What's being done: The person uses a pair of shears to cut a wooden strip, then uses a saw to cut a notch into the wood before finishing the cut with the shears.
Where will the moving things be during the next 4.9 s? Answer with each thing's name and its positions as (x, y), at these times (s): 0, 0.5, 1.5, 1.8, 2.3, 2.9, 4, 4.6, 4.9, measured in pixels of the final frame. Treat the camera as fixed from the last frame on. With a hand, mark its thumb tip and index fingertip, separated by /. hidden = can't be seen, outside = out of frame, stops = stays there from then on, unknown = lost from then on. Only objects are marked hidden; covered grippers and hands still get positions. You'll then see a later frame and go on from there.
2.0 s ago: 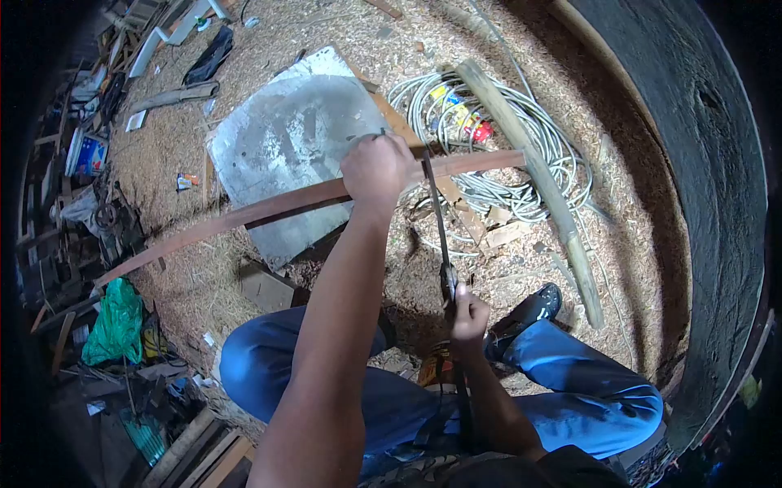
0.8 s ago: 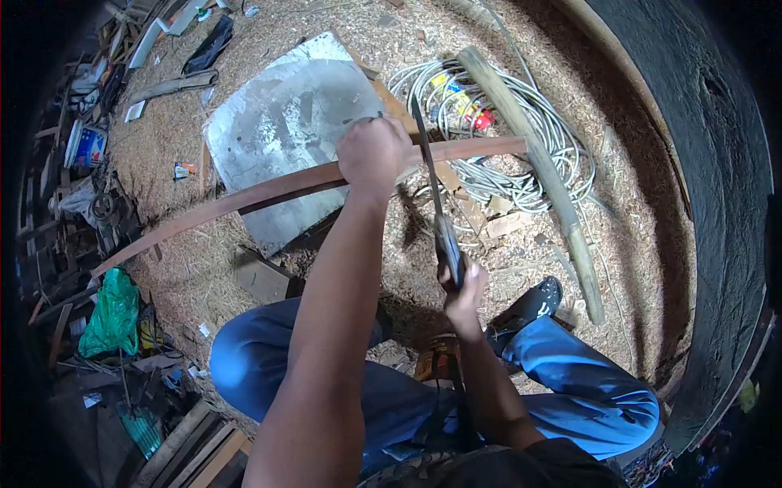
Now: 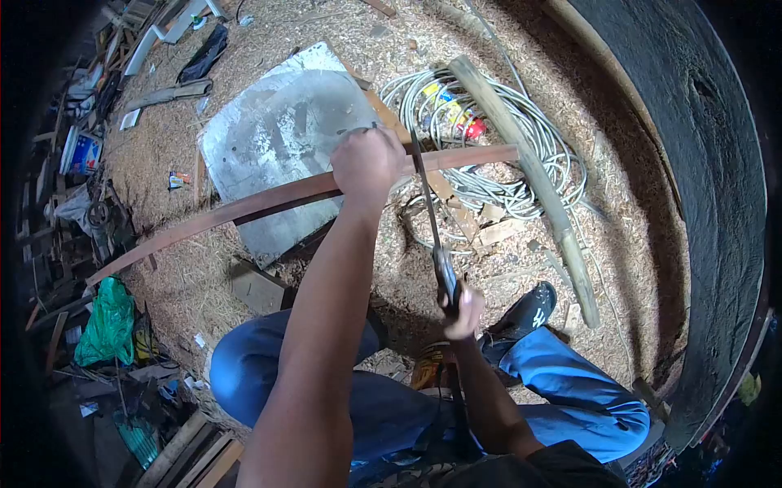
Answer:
hand saw: (434, 227) (433, 217) (429, 202) (438, 245) (437, 241) (430, 209) (433, 215) (436, 243) (428, 203)
right hand: (466, 288)/(447, 297) (460, 275)/(448, 267) (457, 261)/(437, 260) (461, 311)/(441, 308) (463, 303)/(441, 307) (462, 267)/(441, 276) (466, 274)/(442, 278) (458, 304)/(442, 302) (453, 261)/(437, 269)

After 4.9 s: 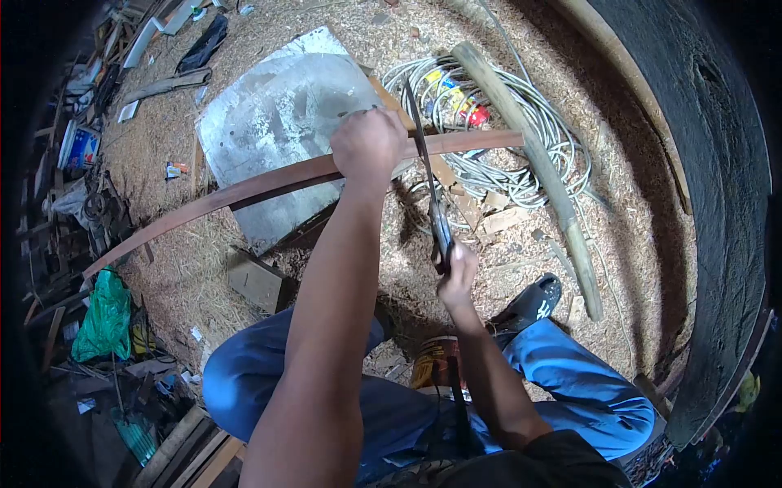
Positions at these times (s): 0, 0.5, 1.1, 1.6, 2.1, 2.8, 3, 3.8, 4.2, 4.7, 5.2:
hand saw: (431, 187) (432, 193) (439, 226) (438, 218) (438, 213) (436, 201) (438, 221) (433, 187) stops
right hand: (458, 246)/(440, 256) (461, 248)/(440, 261) (463, 285)/(440, 284) (462, 275)/(445, 290) (457, 269)/(450, 289) (456, 255)/(446, 270) (456, 278)/(449, 291) (459, 232)/(439, 249) (454, 221)/(444, 247) stops

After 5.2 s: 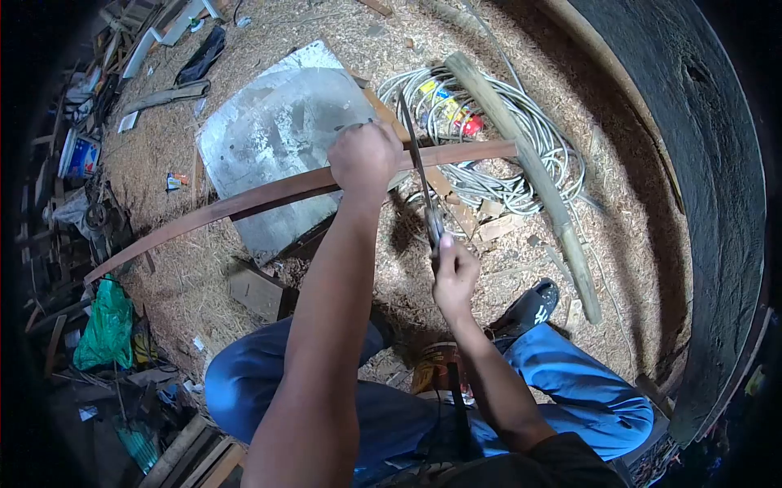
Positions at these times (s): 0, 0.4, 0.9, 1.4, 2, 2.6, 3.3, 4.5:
hand saw: (426, 195) (427, 189) (425, 188) (425, 192) (432, 217) (435, 230) (429, 206) (432, 228)
right hand: (446, 234)/(436, 259) (450, 229)/(443, 250) (444, 226)/(433, 253) (447, 232)/(441, 259) (451, 261)/(445, 283) (458, 276)/(447, 296) (441, 246)/(439, 269) (446, 274)/(443, 297)

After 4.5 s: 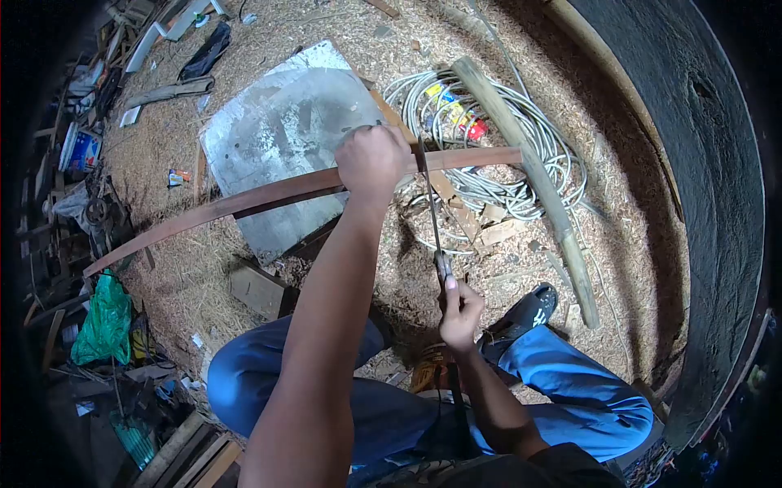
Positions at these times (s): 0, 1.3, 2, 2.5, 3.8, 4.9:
hand saw: (436, 232) (436, 228) (435, 207) (432, 196) (437, 237) (432, 196)
right hand: (449, 277)/(446, 301) (448, 272)/(443, 296) (477, 253)/(446, 254) (480, 246)/(439, 254) (479, 292)/(449, 297) (451, 237)/(442, 263)

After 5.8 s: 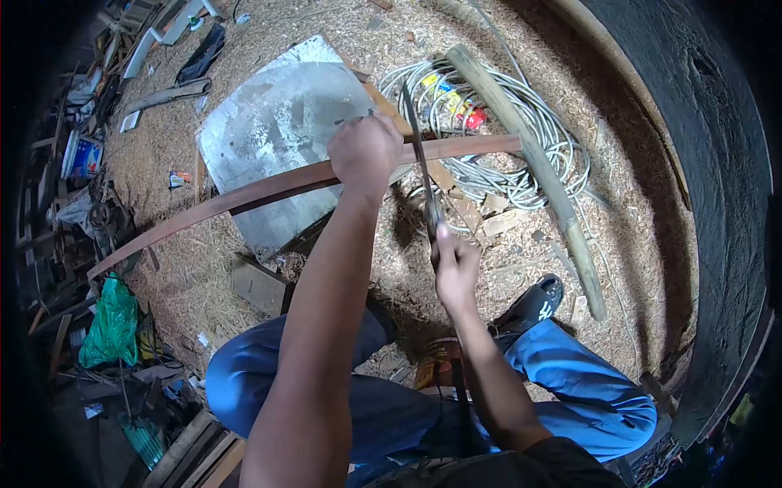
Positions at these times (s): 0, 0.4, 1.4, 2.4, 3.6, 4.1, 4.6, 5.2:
hand saw: (428, 188) (435, 222) (429, 192) (427, 181) (439, 231) (435, 210) (432, 201) (434, 211)
right hand: (445, 234)/(442, 266) (449, 266)/(450, 296) (445, 233)/(445, 266) (452, 220)/(438, 245) (459, 273)/(453, 301) (450, 244)/(448, 272) (447, 241)/(443, 271) (450, 251)/(446, 278)

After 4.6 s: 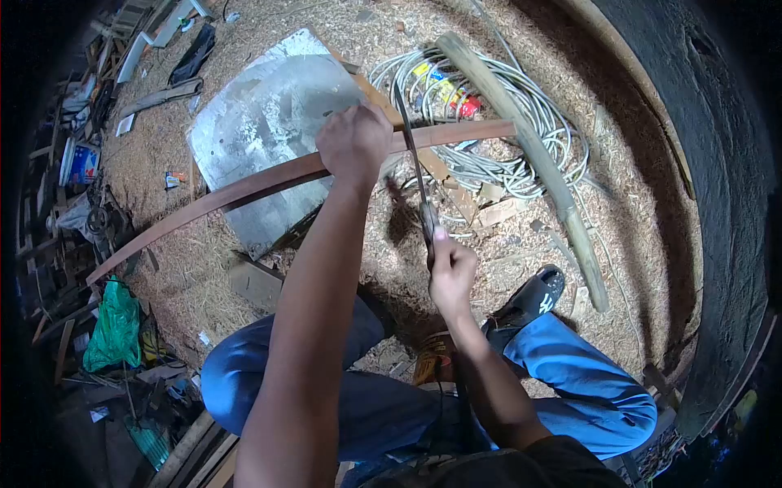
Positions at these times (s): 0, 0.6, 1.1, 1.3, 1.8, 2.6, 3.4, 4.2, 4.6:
hand saw: (423, 192) (425, 201) (425, 216) (430, 215) (426, 201) (431, 226) (427, 211) (421, 187) (424, 188)
right hand: (439, 232)/(437, 263) (443, 242)/(440, 271) (441, 260)/(437, 286) (451, 255)/(447, 283) (444, 235)/(440, 267) (450, 269)/(449, 301) (443, 259)/(438, 286) (439, 226)/(437, 260) (443, 232)/(441, 264)

